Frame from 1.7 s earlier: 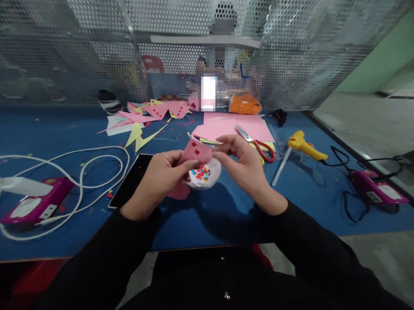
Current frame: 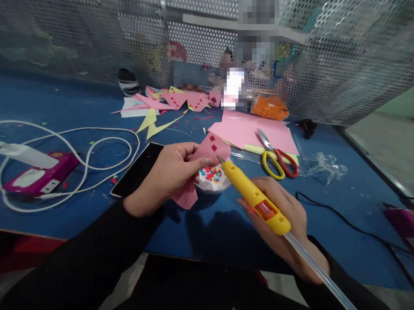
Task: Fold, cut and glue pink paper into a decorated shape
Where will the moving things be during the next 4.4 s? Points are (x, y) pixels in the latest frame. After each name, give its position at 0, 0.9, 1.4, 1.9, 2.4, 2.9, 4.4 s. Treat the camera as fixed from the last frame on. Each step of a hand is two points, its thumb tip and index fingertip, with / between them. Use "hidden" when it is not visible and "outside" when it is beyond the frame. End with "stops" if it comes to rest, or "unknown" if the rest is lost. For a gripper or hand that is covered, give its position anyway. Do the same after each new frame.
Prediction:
yellow hot glue gun: (256, 196) (253, 194) (252, 194) (251, 194) (251, 194) (251, 194) (343, 149)
right hand: (242, 197)/(245, 193) (243, 196)/(248, 195) (242, 196)/(247, 194) (242, 195)/(247, 195) (241, 195)/(249, 196) (243, 195)/(247, 195) (330, 156)/(339, 162)

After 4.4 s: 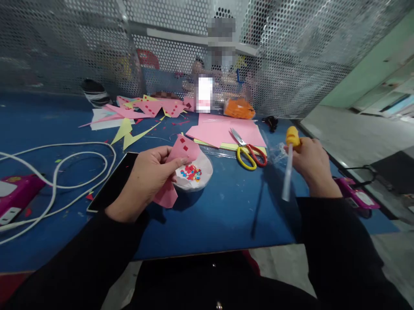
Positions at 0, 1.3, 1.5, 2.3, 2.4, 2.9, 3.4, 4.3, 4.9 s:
pink folded paper cutout with red diamonds: (176, 164) (166, 158) (166, 160) (167, 161) (167, 160) (175, 164) (178, 167) (183, 171) (181, 173)
yellow hot glue gun: (294, 139) (288, 151) stops
left hand: (192, 158)/(187, 160) (178, 150)/(174, 153) (180, 150)/(176, 153) (180, 151)/(177, 155) (180, 151)/(177, 155) (187, 156)/(184, 156) (195, 162)/(189, 164) (191, 163)/(192, 163) (193, 164)/(190, 170)
right hand: (286, 146)/(292, 150) (197, 166)/(198, 171) (196, 166)/(199, 171) (197, 164)/(195, 168) (198, 163)/(195, 166) (201, 160)/(201, 163) (202, 158)/(202, 161) (212, 151)/(209, 154) (197, 170)/(193, 174)

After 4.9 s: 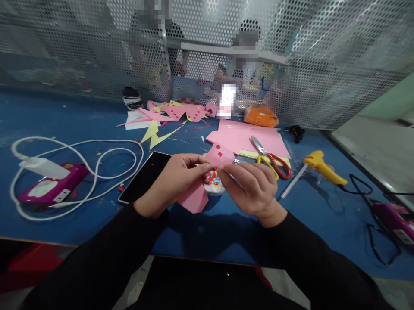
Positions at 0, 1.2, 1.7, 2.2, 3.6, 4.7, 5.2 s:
pink folded paper cutout with red diamonds: (204, 175) (211, 165) (211, 165) (210, 166) (205, 176) stops
left hand: (218, 167)/(213, 173) (217, 165)/(217, 169) (218, 166)/(216, 169) (219, 166)/(205, 162) (221, 167)/(218, 173) stops
right hand: (220, 173)/(215, 177) (223, 166)/(223, 167) (226, 166)/(225, 167) (228, 164)/(228, 167) (224, 167)/(223, 169) (221, 168)/(227, 157) (220, 167)/(226, 157)

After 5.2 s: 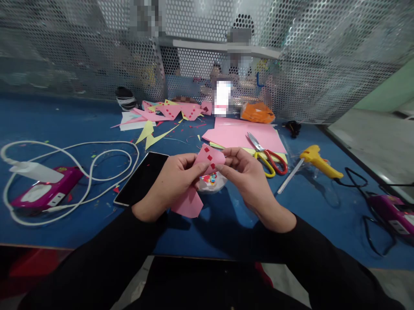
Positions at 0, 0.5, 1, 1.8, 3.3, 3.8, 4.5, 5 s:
pink folded paper cutout with red diamonds: (200, 174) (203, 172) (203, 173) (204, 174) (234, 141) (219, 143) (214, 144) (221, 152)
small red diamond decoration: (213, 166) hidden hidden hidden (259, 146) (241, 152) (235, 153) (239, 166)
left hand: (215, 163)/(212, 172) (215, 163)/(211, 171) (214, 164)/(211, 173) (216, 164)/(210, 174) (198, 148)/(187, 141) (194, 142)/(185, 139) (192, 141)/(186, 146) (198, 144)/(193, 150)
right hand: (215, 165)/(221, 155) (217, 161)/(223, 153) (215, 165)/(220, 158) (214, 164)/(219, 155) (262, 132)/(264, 133) (247, 141)/(246, 146) (315, 154)/(321, 144) (315, 165)/(314, 162)

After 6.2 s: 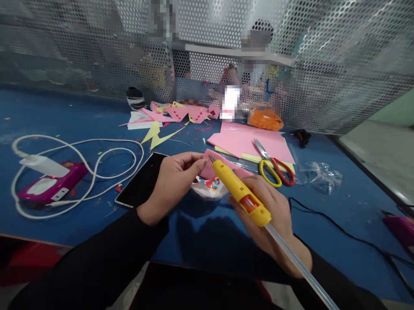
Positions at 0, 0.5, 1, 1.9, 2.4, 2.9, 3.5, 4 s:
yellow hot glue gun: (241, 192) (241, 189) (241, 189) (241, 188) (241, 188) (241, 188) (238, 188) (260, 184)
right hand: (234, 194)/(234, 189) (236, 192)/(236, 190) (232, 191)/(236, 191) (232, 190)/(238, 192) (233, 190)/(238, 191) (233, 190)/(238, 192) (237, 191)/(237, 189) (245, 184)/(247, 185)

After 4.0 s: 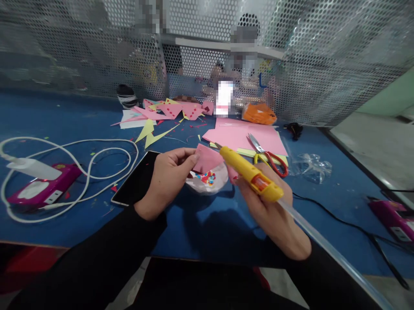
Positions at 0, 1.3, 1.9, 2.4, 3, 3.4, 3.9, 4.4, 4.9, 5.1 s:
pink folded paper cutout with red diamonds: (213, 160) (214, 149) (199, 133) (199, 134) (202, 136) (203, 136) (203, 137) stops
yellow hot glue gun: (252, 176) (321, 160) (312, 164) stops
small red diamond decoration: hidden (231, 161) (220, 140) (217, 141) (222, 145) (223, 145) (223, 146) (225, 144) stops
left hand: (204, 154)/(203, 154) (189, 146)/(189, 146) (175, 134)/(175, 133) (174, 135)/(175, 135) (177, 136)/(179, 135) (178, 136)/(180, 136) (178, 137)/(180, 137) (180, 137)/(180, 138) stops
right hand: (238, 178)/(241, 178) (317, 165)/(325, 167) (217, 176)/(215, 181) (207, 168)/(209, 173) (207, 166)/(206, 171) (207, 169)/(207, 172) (206, 169)/(203, 171) (212, 169)/(205, 165) stops

